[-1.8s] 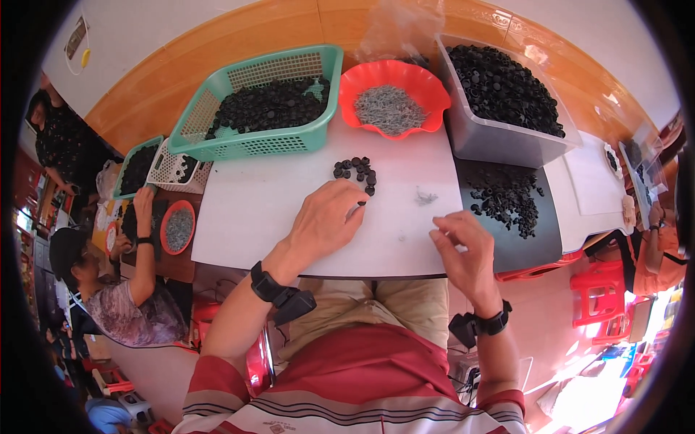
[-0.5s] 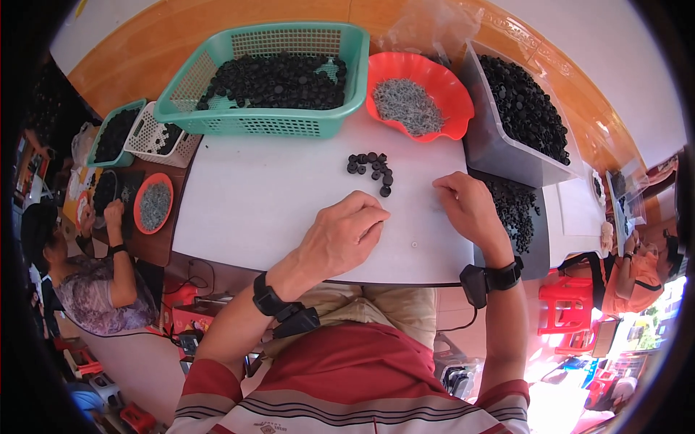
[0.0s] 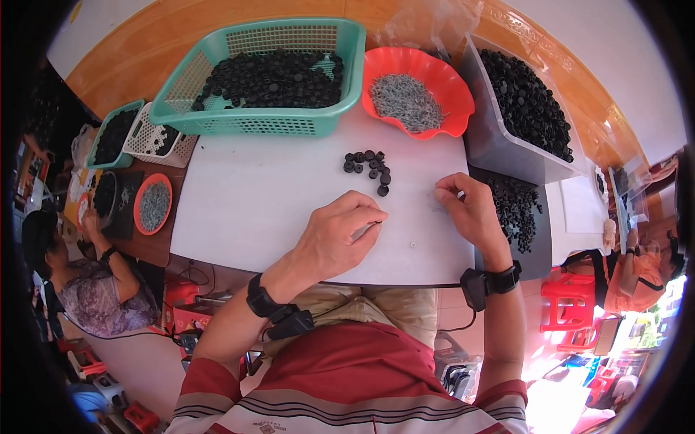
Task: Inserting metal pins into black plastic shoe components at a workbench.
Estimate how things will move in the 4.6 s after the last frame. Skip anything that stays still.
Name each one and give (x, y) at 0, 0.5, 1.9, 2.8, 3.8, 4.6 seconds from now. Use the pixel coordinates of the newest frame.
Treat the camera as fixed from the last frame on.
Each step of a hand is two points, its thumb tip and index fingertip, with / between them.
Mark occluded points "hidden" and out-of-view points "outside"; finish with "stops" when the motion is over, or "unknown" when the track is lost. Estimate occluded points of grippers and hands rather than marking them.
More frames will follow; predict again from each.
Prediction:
small black plastic piece: hidden hidden hidden (414, 214) (420, 230) (419, 244)
thin metal pin: hidden hidden (438, 219) (449, 224) (431, 236) hidden
left hand: (374, 228)/(382, 216) (373, 229)/(382, 218) (430, 225)/(424, 226) (426, 218)/(423, 212) (419, 239)/(423, 220) (415, 251)/(425, 228)
right hand: (440, 195)/(442, 188) (443, 200)/(444, 194) (443, 228)/(448, 223) (454, 232)/(459, 222) (435, 243)/(441, 237) (427, 250)/(431, 241)

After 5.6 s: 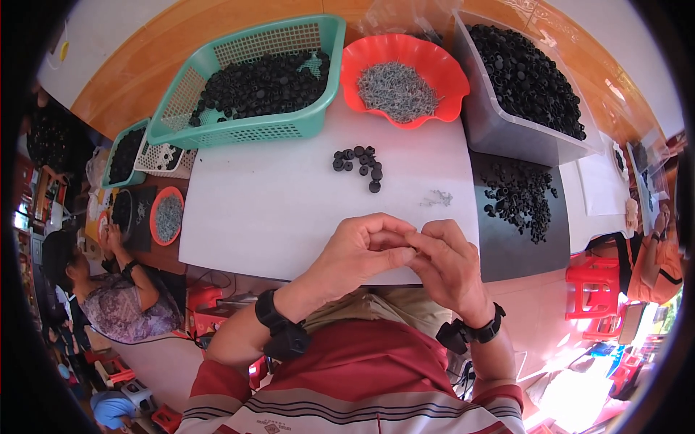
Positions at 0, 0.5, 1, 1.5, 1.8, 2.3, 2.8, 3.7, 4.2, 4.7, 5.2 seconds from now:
small black plastic piece: (413, 238) (411, 237) (408, 239) (417, 225) (418, 224) (420, 217) (412, 221) (399, 228) (398, 229) (404, 231) (404, 231)
round black plastic cap: (375, 187) (375, 187) (375, 187) (373, 186) (372, 189) (375, 211) (375, 220) (388, 226) (392, 228) (398, 230) (400, 231)
left hand: (411, 255)/(415, 233) (396, 235)/(407, 223) (394, 235)/(402, 222) (374, 198)/(369, 178) (371, 198)/(367, 179) (374, 218)/(377, 199) (374, 229)/(377, 212) (375, 225)/(386, 212) (378, 227)/(388, 214) (384, 231)/(394, 219) (387, 233)/(395, 221)
right hand: (409, 258)/(410, 236) (405, 247)/(415, 232) (403, 245)/(413, 229) (412, 232)/(423, 215) (414, 234)/(426, 216) (417, 226)/(425, 213) (411, 230)/(416, 216) (399, 237)/(402, 220) (398, 237)/(402, 220) (403, 238)/(405, 219) (405, 239)/(407, 222)

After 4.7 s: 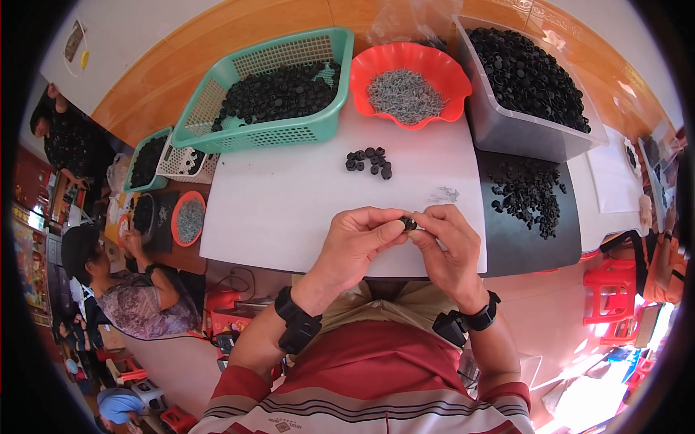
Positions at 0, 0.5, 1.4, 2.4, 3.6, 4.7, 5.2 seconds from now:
small black plastic piece: (412, 225) (412, 225) (412, 228) (351, 185) hidden hidden hidden
round black plastic cap: (406, 224) (408, 224) (407, 226) (347, 182) hidden hidden hidden
small black plastic piece: (375, 170) (375, 170) (375, 170) (375, 170) (384, 188) (393, 228) (402, 232)
left hand: (393, 225)/(403, 214) (396, 227)/(404, 216) (400, 233)/(407, 220) (344, 192)/(346, 182) (377, 194)/(382, 181) (391, 239)/(393, 222) (400, 242)/(400, 221)
right hand: (411, 232)/(412, 213) (413, 233)/(414, 216) (413, 234)/(415, 218) (405, 245)/(413, 235) (454, 232)/(458, 225) (438, 216)/(424, 204) (408, 234)/(404, 226)

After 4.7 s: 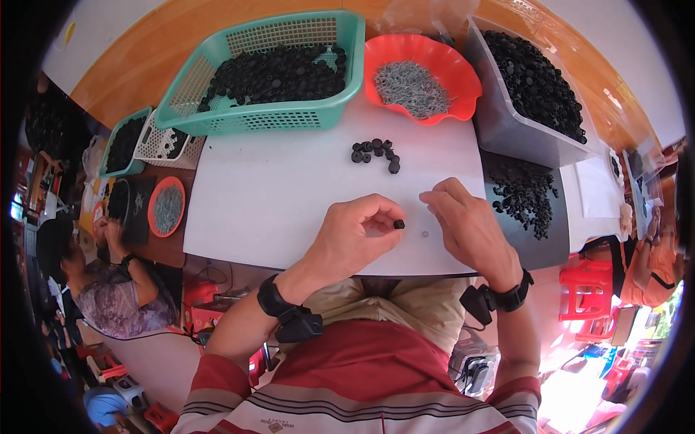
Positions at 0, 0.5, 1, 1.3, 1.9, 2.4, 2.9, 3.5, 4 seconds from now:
small black plastic piece: (399, 225) (409, 229) (413, 234) (414, 238) (414, 241) (418, 247) (421, 238) (424, 221) hidden
thin metal pin: hidden (415, 227) (418, 231) (420, 233) (422, 241) hidden hidden hidden hidden
left hand: (397, 236)/(399, 219) (407, 240)/(407, 218) (412, 245)/(413, 223) (411, 249)/(412, 226) (413, 253)/(414, 230) (418, 258)/(420, 235) (416, 243)/(419, 219) (411, 221)/(415, 212) (416, 223)/(418, 215)
right hand: (443, 214)/(430, 201) (417, 232)/(413, 224) (419, 237)/(417, 229) (423, 238)/(420, 230) (433, 245)/(430, 238) (435, 250)/(427, 241) (419, 250)/(418, 223) (422, 231)/(426, 214) (422, 229)/(430, 212)

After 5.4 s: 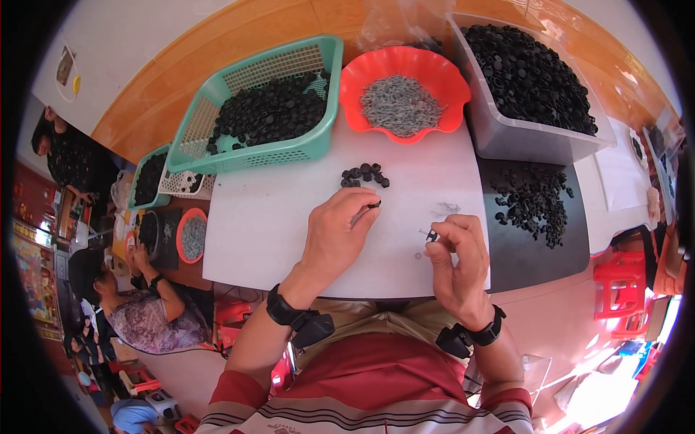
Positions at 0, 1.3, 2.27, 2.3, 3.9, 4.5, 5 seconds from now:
small black plastic piece: (432, 235) (421, 237) (398, 240) (397, 240) (406, 241) (407, 245) hidden
thin metal pin: (425, 232) (414, 234) (407, 243) (407, 243) hidden hidden hidden
round black plastic cap: (375, 204) (382, 224) (389, 235) (389, 235) (401, 239) (404, 244) (334, 186)
left hand: (374, 213)/(376, 198) (370, 229)/(381, 212) (372, 233)/(387, 220) (373, 234)/(387, 221) (388, 242)/(400, 230) (394, 247)/(405, 235) (329, 200)/(325, 183)
right hand: (428, 242)/(436, 225) (419, 243)/(425, 225) (400, 249)/(402, 230) (400, 249)/(402, 230) (407, 247)/(407, 230) (402, 251)/(411, 241) (399, 259)/(405, 250)

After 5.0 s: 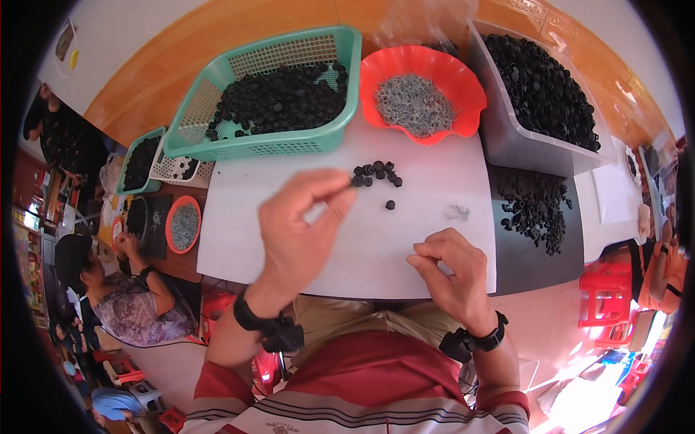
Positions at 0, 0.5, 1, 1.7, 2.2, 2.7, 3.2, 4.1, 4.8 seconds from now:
small black plastic piece: (390, 205) (394, 205) (399, 210) (409, 224) (421, 236) (419, 244) (425, 256) (424, 250) (422, 247)
thin metal pin: hidden hidden hidden (452, 215) (428, 243) (425, 251) (428, 262) hidden hidden
left hand: (346, 196)/(343, 178) (383, 204)/(386, 188) (392, 217)/(395, 209) (407, 231)/(412, 219) (412, 240)/(422, 228) (411, 247)/(420, 236) (420, 262)/(428, 248) (414, 255)/(419, 248) (408, 245)/(419, 230)
right hand: (412, 260)/(418, 251) (461, 252)/(465, 246) (464, 223)/(460, 214) (459, 224)/(458, 216) (437, 250)/(437, 239) (434, 256)/(432, 250) (434, 265)/(429, 262) (428, 260)/(430, 241) (418, 260)/(422, 236)

